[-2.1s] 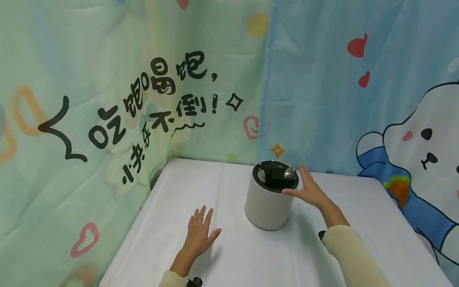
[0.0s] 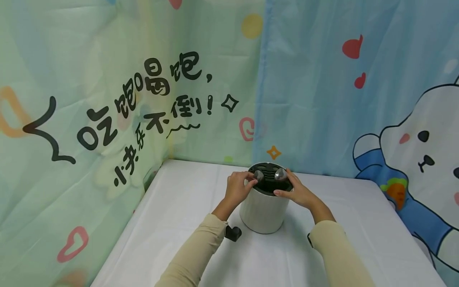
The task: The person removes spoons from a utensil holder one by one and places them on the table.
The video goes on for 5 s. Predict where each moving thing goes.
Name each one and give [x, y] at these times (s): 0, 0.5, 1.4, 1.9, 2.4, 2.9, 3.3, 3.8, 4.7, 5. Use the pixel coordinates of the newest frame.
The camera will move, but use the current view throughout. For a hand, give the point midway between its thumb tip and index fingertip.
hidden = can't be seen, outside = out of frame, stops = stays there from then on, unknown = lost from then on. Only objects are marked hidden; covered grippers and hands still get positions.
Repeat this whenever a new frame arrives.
white-handled metal spoon: [259, 176] [253, 169] [203, 181] [183, 210] [182, 214] [180, 220] [178, 225] [178, 232] stops
left hand: [269, 176] [263, 162] [218, 161] [207, 186] unknown

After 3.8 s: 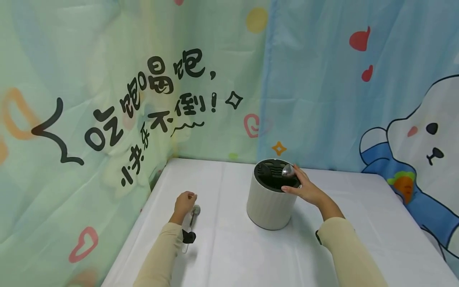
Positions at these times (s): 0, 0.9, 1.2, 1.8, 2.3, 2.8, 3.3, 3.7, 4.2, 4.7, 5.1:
black spoon: [263, 171] [263, 171] [265, 170] [264, 167] [263, 163] [253, 158] [235, 155] [223, 179] [216, 215] [217, 224] [217, 232]
left hand: [214, 190] [281, 175] [279, 174] [277, 171] [270, 159] [257, 149] [236, 142] [229, 161] [229, 188] [231, 195] [233, 201]

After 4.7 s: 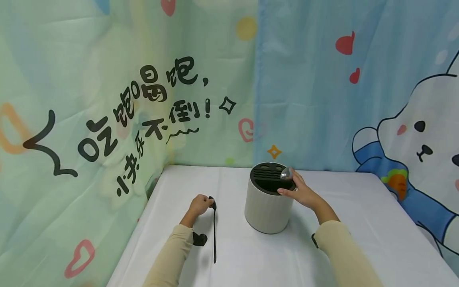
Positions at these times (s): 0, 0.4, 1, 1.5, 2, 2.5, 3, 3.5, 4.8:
black spoon: [214, 229] [215, 237] [212, 240] [211, 239] [235, 223] stops
pink-handled metal spoon: [286, 174] [286, 174] [286, 174] [286, 174] [286, 174] [286, 174] [286, 174] [287, 174] [265, 170]
left hand: [228, 199] [230, 205] [229, 209] [227, 210] [244, 180] [276, 165] [293, 171] [295, 172] [270, 154]

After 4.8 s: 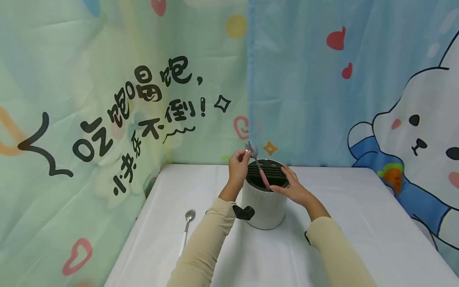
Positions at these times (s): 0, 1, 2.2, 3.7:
pink-handled metal spoon: [259, 167] [226, 164] [234, 227] [233, 236]
left hand: [264, 151] [233, 149] [247, 201] [243, 210]

